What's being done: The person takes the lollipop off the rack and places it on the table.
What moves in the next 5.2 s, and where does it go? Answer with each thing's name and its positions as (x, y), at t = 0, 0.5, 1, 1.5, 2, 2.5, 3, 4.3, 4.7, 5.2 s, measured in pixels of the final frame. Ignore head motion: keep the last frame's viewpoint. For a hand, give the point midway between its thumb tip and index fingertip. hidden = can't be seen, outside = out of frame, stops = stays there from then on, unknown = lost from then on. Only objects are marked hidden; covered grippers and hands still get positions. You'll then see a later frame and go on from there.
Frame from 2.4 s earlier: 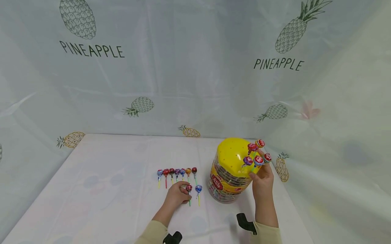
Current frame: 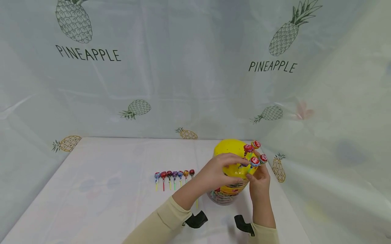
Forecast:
purple lollipop with yellow stick: (244, 163) (232, 158) (205, 163) (191, 170) (179, 183) (179, 190) (180, 191) hidden hidden hidden
left hand: (249, 174) (237, 167) (208, 168) (194, 174) (182, 187) (181, 194) (183, 195) (191, 186) (215, 167) (243, 162)

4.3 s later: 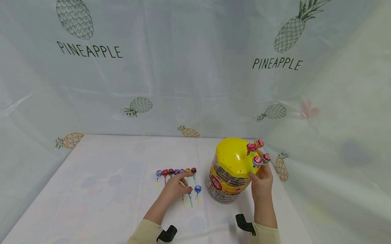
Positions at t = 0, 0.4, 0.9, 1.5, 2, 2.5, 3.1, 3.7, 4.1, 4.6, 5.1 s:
red lollipop with yellow stick: (250, 148) (250, 148) (250, 148) (251, 148) (250, 146) (226, 152) (197, 164) (180, 176) (176, 186) (175, 191) (177, 191)
left hand: (193, 185) (217, 166) (246, 162) (257, 162) (255, 158) (232, 160) (201, 170) (183, 181) (179, 191) (178, 196) (179, 195)

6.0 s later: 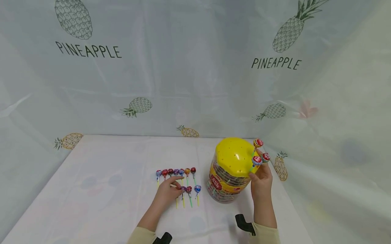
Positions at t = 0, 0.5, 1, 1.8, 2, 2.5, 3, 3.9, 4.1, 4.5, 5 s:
blue lollipop with green stick: (257, 161) (257, 161) (257, 161) (257, 159) (256, 154) (232, 154) (194, 158) (166, 184) (165, 188) (167, 192) (170, 191)
left hand: (185, 187) (223, 174) (246, 163) (261, 160) (258, 155) (235, 155) (196, 159) (166, 185) (166, 190) (168, 194) (170, 194)

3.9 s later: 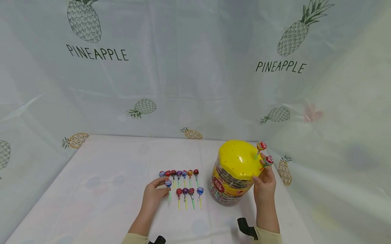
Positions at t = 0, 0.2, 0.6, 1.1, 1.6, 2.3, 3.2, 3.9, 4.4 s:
blue lollipop with green stick: (169, 184) (168, 188) (170, 192) stops
left hand: (169, 186) (169, 190) (171, 195) (173, 195) (173, 195) (172, 195) (174, 196) (196, 171) (238, 155)

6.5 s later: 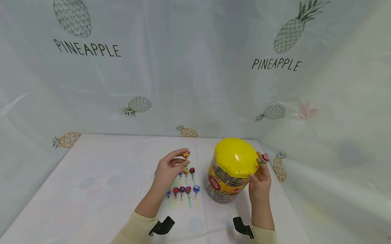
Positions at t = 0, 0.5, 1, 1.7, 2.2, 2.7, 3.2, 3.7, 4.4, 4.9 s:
orange lollipop with green stick: (186, 155) (164, 179) (158, 192) (161, 193) (163, 193) (163, 193) (165, 192) (164, 193) stops
left hand: (189, 158) (165, 181) (158, 195) (162, 197) (165, 196) (164, 195) (170, 194) (173, 186) (240, 155) (267, 162)

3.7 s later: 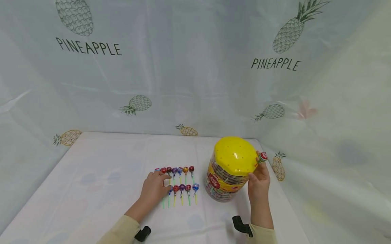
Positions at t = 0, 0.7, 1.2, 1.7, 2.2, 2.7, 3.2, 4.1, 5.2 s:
green lollipop with red stick: (263, 157) (263, 157) (263, 158) (263, 158) (259, 148) (223, 146) (192, 156) (156, 174) (154, 192)
left hand: (173, 184) (239, 153) (265, 160) (270, 160) (263, 149) (226, 147) (194, 157) (158, 176) (156, 196)
right hand: (256, 164) (257, 164) (257, 168) (260, 165) (257, 165) (253, 165) (251, 165) (241, 160) (242, 161)

